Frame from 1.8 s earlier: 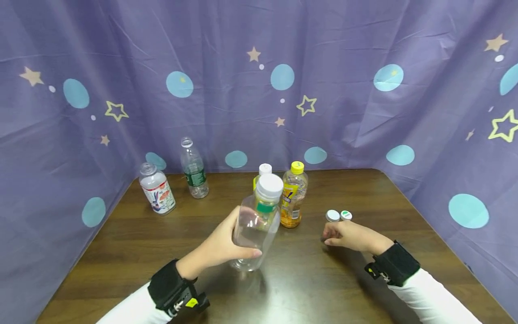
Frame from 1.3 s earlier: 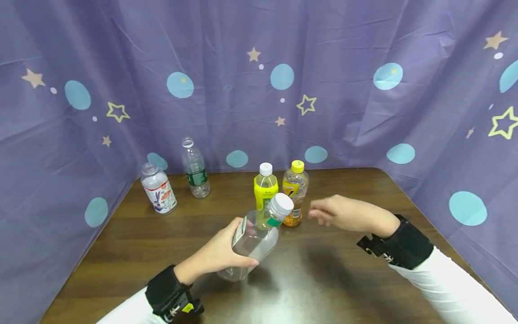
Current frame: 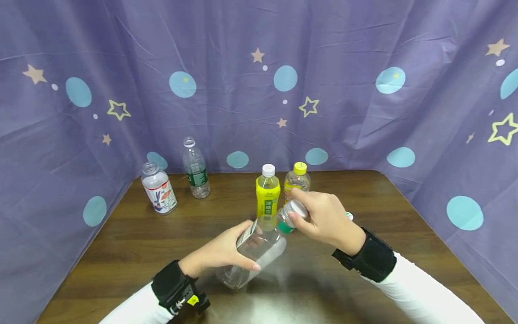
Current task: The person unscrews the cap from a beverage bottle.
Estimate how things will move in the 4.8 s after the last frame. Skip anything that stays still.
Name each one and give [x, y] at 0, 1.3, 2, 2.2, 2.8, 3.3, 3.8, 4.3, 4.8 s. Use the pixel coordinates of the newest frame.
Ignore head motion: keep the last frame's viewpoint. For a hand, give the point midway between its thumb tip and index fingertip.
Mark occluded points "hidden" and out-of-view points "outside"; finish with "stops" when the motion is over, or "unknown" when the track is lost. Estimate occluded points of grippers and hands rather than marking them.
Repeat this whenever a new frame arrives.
right hand: [295, 207] [305, 208] [307, 215] [304, 215] [312, 218] [308, 218] [310, 212] [310, 218] [304, 215]

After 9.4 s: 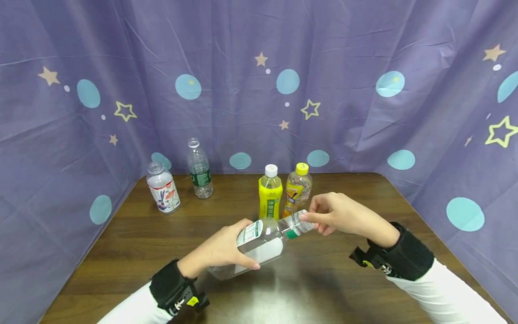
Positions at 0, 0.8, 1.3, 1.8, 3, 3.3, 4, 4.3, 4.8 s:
right hand: [312, 221] [309, 224] [307, 212] [309, 220] stops

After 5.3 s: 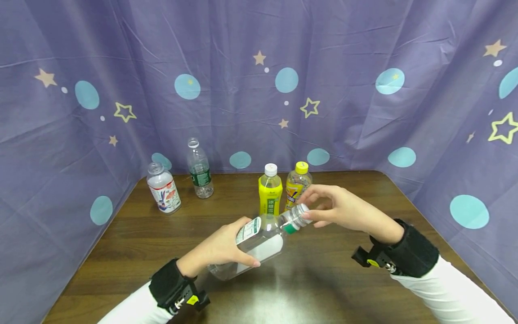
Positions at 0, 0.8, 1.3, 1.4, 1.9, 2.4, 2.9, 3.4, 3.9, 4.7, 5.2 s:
large clear bottle with green neck band: [254, 244] [253, 243] [255, 244] [254, 244] [253, 244] [249, 244] [250, 244] [250, 243] [234, 230] [195, 186] [194, 186]
translucent white bottle cap: [303, 214] [303, 211] [302, 213] [303, 214] [302, 213] [366, 168] [360, 214] stops
left hand: [263, 245] [262, 243] [263, 244] [262, 245] [262, 245] [257, 245] [258, 245] [258, 243] [239, 225] [196, 186] [186, 178]
right hand: [306, 212] [309, 214] [308, 210] [309, 212] [307, 216] [368, 173] [367, 217] [360, 202] [340, 240] stops

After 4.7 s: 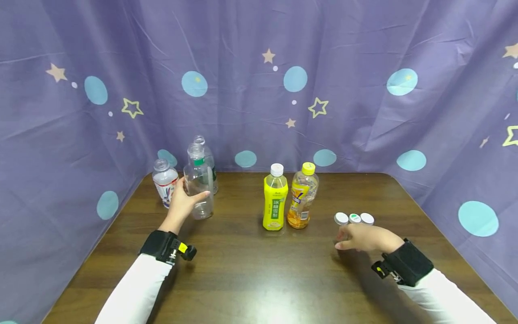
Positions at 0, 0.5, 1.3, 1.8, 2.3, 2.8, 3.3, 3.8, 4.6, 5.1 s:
yellow-green labeled drink bottle: [275, 199] [275, 199] [275, 199] [275, 199] [275, 196] [262, 225] [258, 230] [257, 235] [256, 241] [257, 249]
small white bottle cap: [277, 169] [277, 169] [277, 169] [277, 169] [279, 165] [282, 190] [283, 197] [286, 204] [290, 217] [294, 229]
left hand: [201, 184] [190, 176] [228, 240] [261, 171] [285, 194] [275, 226] [271, 232] [270, 237] [270, 244] [272, 254]
right hand: [343, 247] [342, 246] [338, 237] [341, 240] [344, 242] [340, 240] [328, 216] [288, 203] [294, 217] [296, 228]

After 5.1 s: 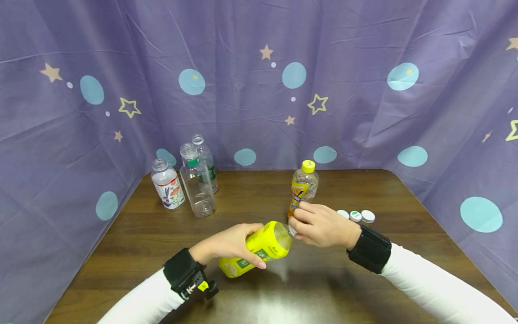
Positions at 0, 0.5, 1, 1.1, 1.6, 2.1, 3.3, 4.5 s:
yellow-green labeled drink bottle: [257, 248] [260, 237] [260, 248] [259, 243] [258, 239] stops
small white bottle cap: [294, 229] [295, 208] [292, 223] [293, 214] stops
left hand: [273, 254] [275, 239] [277, 252] [275, 247] [273, 242] [271, 244] stops
right hand: [296, 228] [295, 202] [294, 219] [294, 212] [295, 214] [295, 222] [295, 213] [297, 212]

